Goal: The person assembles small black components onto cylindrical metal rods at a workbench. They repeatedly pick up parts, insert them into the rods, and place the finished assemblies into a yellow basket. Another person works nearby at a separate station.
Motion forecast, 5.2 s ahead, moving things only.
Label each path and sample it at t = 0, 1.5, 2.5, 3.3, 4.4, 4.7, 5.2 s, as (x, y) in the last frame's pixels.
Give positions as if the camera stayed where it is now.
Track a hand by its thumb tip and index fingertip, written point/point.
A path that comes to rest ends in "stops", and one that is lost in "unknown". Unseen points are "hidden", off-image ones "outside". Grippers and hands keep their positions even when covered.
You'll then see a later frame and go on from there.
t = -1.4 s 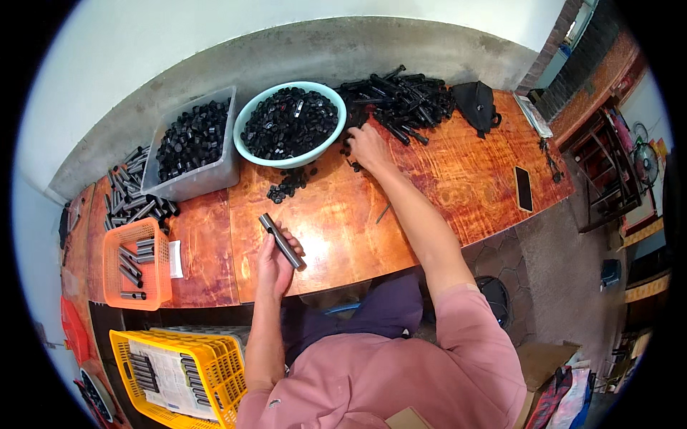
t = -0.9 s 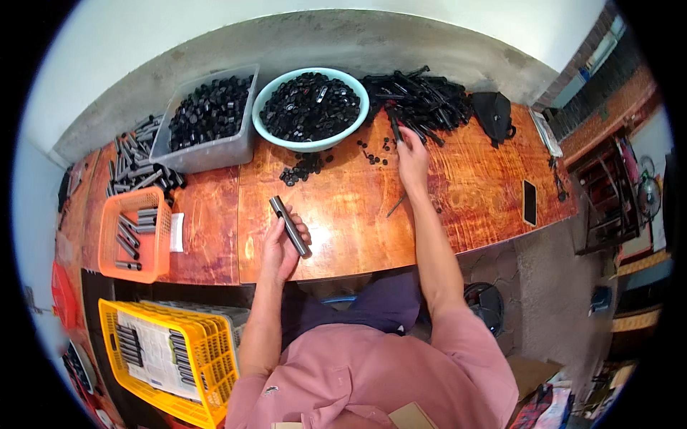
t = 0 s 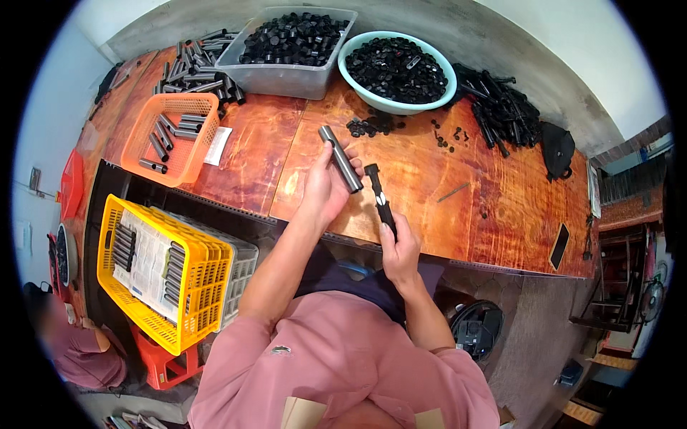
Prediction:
gray metal tube with side hole: (340, 159) (339, 142) (374, 143) (404, 168) (391, 170) (333, 146) (310, 168)
long black plastic insert: (381, 202) (365, 202) (368, 210) (374, 229) (372, 232) (363, 201) (354, 216)
left hand: (326, 141)/(348, 141) (322, 128)/(347, 122) (375, 194)/(383, 179) (387, 205)/(395, 204) (376, 193)/(392, 199) (344, 171)/(353, 171) (292, 133)/(314, 144)
right hand: (383, 223)/(384, 212) (368, 222)/(373, 210) (422, 189)/(416, 192) (405, 169)/(397, 167) (392, 175)/(384, 168) (374, 216)/(374, 197) (419, 223)/(406, 199)

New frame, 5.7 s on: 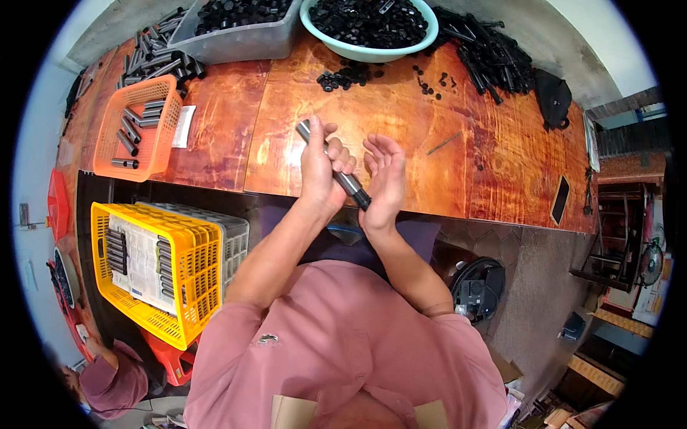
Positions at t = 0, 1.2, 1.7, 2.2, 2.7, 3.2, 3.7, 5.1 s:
gray metal tube with side hole: (328, 159) (308, 146) (310, 147) (309, 147) (314, 145) (331, 150) (337, 161) (352, 132)
long black plastic insert: (362, 199) (352, 177) (352, 177) (352, 177) (353, 170) (364, 196) (363, 205) hidden
left hand: (309, 119)/(333, 129) (283, 117)/(299, 127) (284, 116)/(300, 127) (287, 115)/(303, 127) (293, 116)/(306, 127) (312, 114)/(329, 125) (319, 128)/(342, 137) (371, 130)/(364, 123)
right hand: (404, 157)/(377, 136) (344, 181)/(352, 165) (347, 180)/(352, 165) (347, 180)/(354, 165) (350, 174)/(353, 162) (397, 143)/(365, 136) (405, 145)/(370, 134) (333, 129)/(346, 105)

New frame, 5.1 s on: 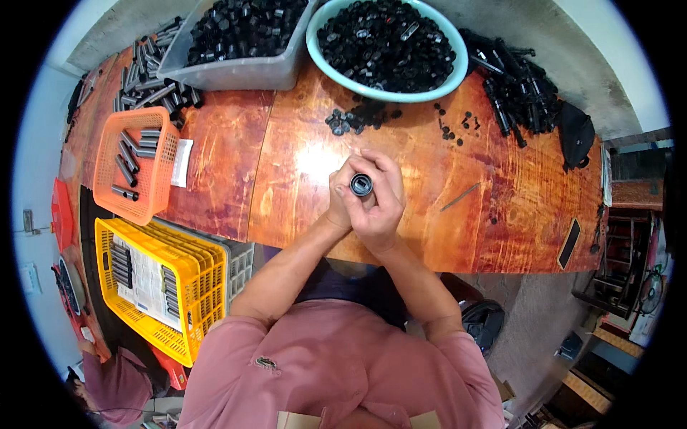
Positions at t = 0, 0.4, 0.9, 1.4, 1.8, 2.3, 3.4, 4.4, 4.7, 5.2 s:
gray metal tube with side hole: (362, 186) (368, 165) (334, 153) (340, 180) (374, 174) (349, 177) (354, 176) (346, 186) (356, 194) (354, 228)
left hand: (382, 179)/(376, 170) (384, 160)/(374, 162) (348, 151)/(348, 151) (337, 186)/(342, 154) (272, 37)/(273, 24) (273, 20)/(280, 13) (299, 87)/(304, 68) (309, 152)/(335, 153) (324, 154)/(361, 168) (324, 181)/(367, 199)
right hand: (341, 186)/(356, 162) (366, 191)/(398, 155) outside (353, 204)/(371, 164) (366, 189)/(377, 172) (349, 193)/(363, 175) (356, 192)/(367, 175) (354, 200)/(364, 183) (359, 207)/(373, 192) (356, 244)/(357, 224)

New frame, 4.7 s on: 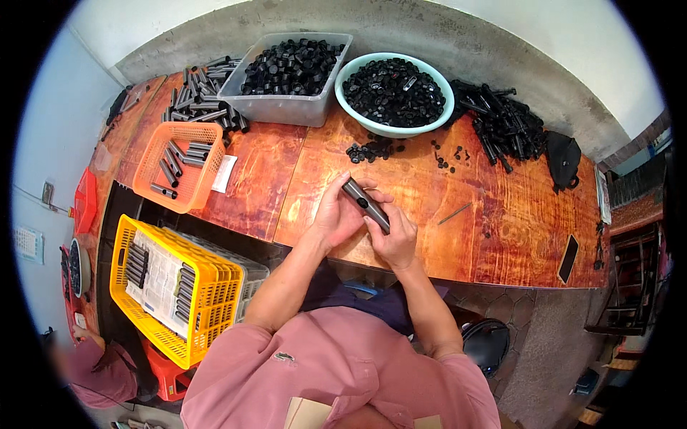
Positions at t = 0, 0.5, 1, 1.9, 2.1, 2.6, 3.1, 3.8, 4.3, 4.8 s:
gray metal tube with side hole: (367, 205) (365, 223) (363, 203) (359, 221) (369, 224) (370, 229) stops
thin metal pick tool: (454, 213) (454, 213) (454, 213) (452, 216) (457, 210) (453, 210) (406, 217) (395, 224) stops
left hand: (344, 171)/(371, 182) (344, 181)/(374, 194) (342, 184)/(344, 165) (353, 200)/(363, 186) (365, 205)/(374, 189) (365, 210)/(374, 192) stops
right hand: (369, 218)/(381, 205) (365, 239)/(367, 227) (365, 222)/(372, 207) (465, 216)/(465, 209) (463, 215)/(463, 214) (461, 215)/(462, 202) (405, 215)/(399, 211) (390, 224)/(390, 217) stops

